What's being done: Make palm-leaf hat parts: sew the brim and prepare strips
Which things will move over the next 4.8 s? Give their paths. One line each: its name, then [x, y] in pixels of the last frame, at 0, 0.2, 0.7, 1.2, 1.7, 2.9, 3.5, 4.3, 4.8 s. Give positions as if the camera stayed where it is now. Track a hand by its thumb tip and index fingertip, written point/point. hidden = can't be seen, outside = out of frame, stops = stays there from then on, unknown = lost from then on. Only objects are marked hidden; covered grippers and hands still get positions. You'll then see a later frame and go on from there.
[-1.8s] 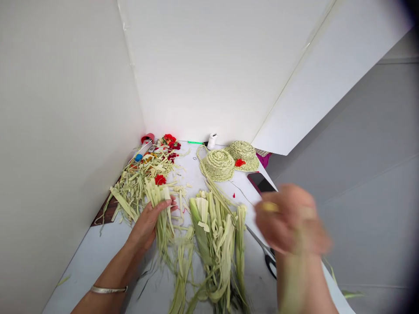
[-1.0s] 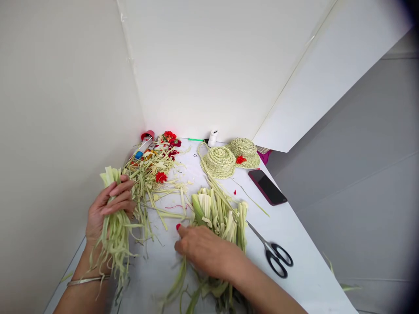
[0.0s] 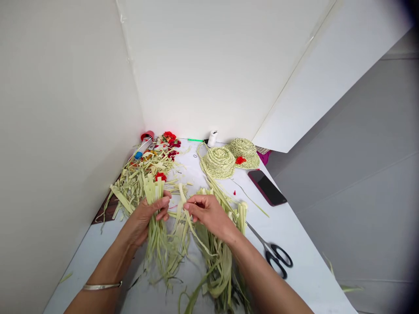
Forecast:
bundle of thin leaf strips: [156, 218] [165, 223] [150, 218] [163, 222] [168, 221] [165, 219] [166, 220] [159, 212] [167, 221]
narrow pale leaf piece: [187, 216] [182, 222] [182, 223] [180, 220] [185, 206] [184, 215] [183, 208] [184, 219] [185, 226]
left hand: [171, 199]/[170, 199] [180, 203]/[175, 210] [160, 192]/[154, 197] [183, 209]/[176, 219] [185, 208]/[177, 216] [180, 201]/[170, 218] [181, 203]/[170, 219] [171, 197]/[166, 210] [181, 213]/[181, 217]
right hand: [184, 206]/[185, 216] [181, 212]/[180, 222] [191, 217]/[187, 222] [189, 204]/[187, 204] [182, 205]/[187, 212] [182, 209]/[184, 204] [183, 205]/[187, 206] unknown

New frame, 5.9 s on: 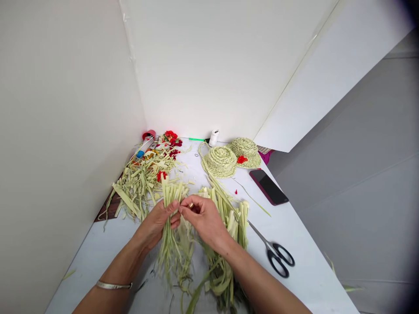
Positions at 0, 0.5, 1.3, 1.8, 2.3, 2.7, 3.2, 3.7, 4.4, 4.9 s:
bundle of thin leaf strips: [170, 220] [145, 209] [170, 214] [171, 214] [146, 204] [174, 220] [165, 218] [173, 220] [171, 219] [170, 214]
narrow pale leaf piece: [184, 225] [184, 210] [187, 208] [186, 213] [185, 217] [185, 221] hidden hidden hidden hidden
wide green husk leaf: [206, 236] [206, 236] [206, 236] [206, 236] [206, 236] [202, 219] [199, 205] [193, 211] [196, 203] [187, 199]
left hand: [181, 199]/[180, 207] [150, 187]/[153, 185] [187, 206]/[174, 221] [186, 207]/[173, 223] [155, 187]/[151, 188] [185, 210]/[189, 210] [176, 198]/[178, 194] [186, 206]/[173, 221] [186, 203]/[179, 208] [185, 202]/[182, 208]
right hand: [180, 208]/[179, 214] [186, 226]/[180, 216] [187, 202]/[190, 206] [184, 206]/[189, 212] [377, 270]/[284, 247] [189, 204]/[188, 211] [201, 212]/[197, 196] [200, 205]/[195, 199] [192, 199]/[190, 196] [185, 212]/[191, 200]

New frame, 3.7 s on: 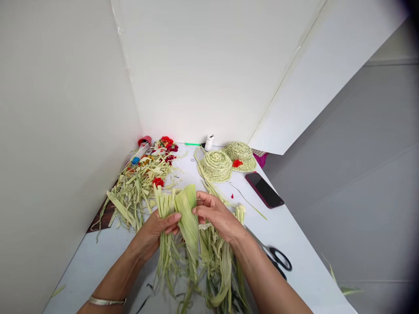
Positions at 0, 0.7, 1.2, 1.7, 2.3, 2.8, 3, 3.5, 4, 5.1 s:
bundle of thin leaf strips: [166, 229] [165, 227] [163, 222] [123, 209] [114, 200] [110, 195] [106, 209] [113, 212] stops
wide green husk leaf: [188, 218] [191, 210] [182, 206] [212, 191] [212, 191] [211, 192] [206, 192] [185, 206] [172, 213] [200, 206]
left hand: [181, 213]/[167, 230] [181, 210]/[174, 216] [179, 209]/[177, 215] [141, 185]/[141, 176] unknown
right hand: [194, 212]/[189, 207] [186, 206]/[184, 203] [180, 220]/[186, 207] [216, 182]/[215, 181] [219, 182]/[215, 177] [217, 184]/[212, 179] [213, 186]/[209, 180] [191, 200]/[191, 200] [176, 217]/[188, 184] [204, 186]/[200, 187]

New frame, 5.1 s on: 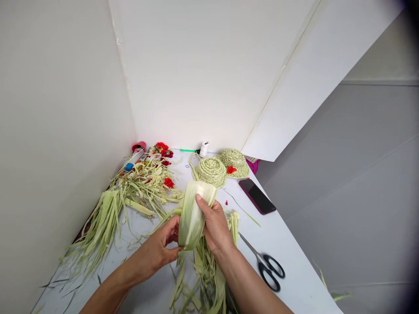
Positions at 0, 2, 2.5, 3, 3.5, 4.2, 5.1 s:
wide green husk leaf: [194, 214] [193, 207] [178, 222] [351, 212] [180, 220] hidden [180, 227]
small bunch of green leaf strips: hidden hidden hidden [151, 212] [157, 218] [144, 210] [159, 219]
left hand: [192, 249]/[195, 227] [169, 209]/[173, 216] [176, 219]/[171, 225] [156, 205]/[153, 209] [172, 215]/[165, 222] [152, 206]/[144, 209] [176, 225]/[167, 225]
right hand: [199, 194]/[195, 194] [187, 196]/[188, 204] [176, 218]/[175, 223] [310, 295]/[270, 305] [177, 217]/[180, 222] unknown

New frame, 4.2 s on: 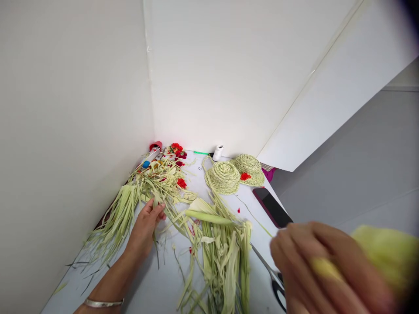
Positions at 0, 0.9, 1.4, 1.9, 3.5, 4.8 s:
wide green husk leaf: hidden [192, 229] [194, 232] hidden hidden [172, 267]
small bunch of green leaf strips: [159, 208] [173, 218] [173, 218] [163, 213] [167, 214] [164, 217]
left hand: [166, 204]/[159, 206] [188, 226]/[180, 225] [186, 223]/[177, 224] [171, 206]/[168, 208] [176, 210]/[174, 212] [175, 209]/[169, 216]

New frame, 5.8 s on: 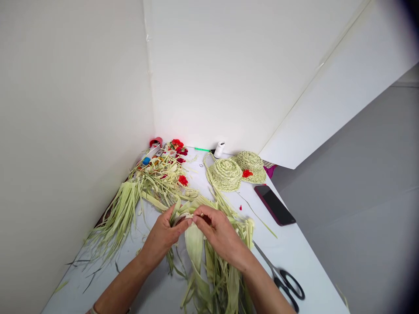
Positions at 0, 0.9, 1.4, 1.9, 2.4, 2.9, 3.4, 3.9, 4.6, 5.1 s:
wide green husk leaf: [194, 237] [338, 220] [207, 247] [204, 248] [238, 196] [218, 235] [197, 241] [200, 232] [198, 229] hidden
small bunch of green leaf strips: [175, 220] [157, 210] [178, 222] [178, 222] [160, 213] [167, 221] [178, 220] [167, 218] [187, 234] [157, 218]
left hand: [192, 217]/[187, 218] [159, 196]/[158, 194] [196, 223]/[192, 221] [189, 223]/[190, 226] [168, 201]/[169, 201] [183, 211]/[182, 210] [195, 223]/[189, 223] [183, 214]/[179, 219] [203, 238]/[202, 220] unknown
right hand: [195, 217]/[197, 227] [314, 185]/[314, 189] [197, 218]/[198, 228] [196, 216]/[200, 227] [248, 187]/[249, 192] [213, 203]/[214, 200] [197, 218]/[189, 213] [209, 203]/[208, 198] [203, 213]/[197, 210] [210, 214]/[206, 210]

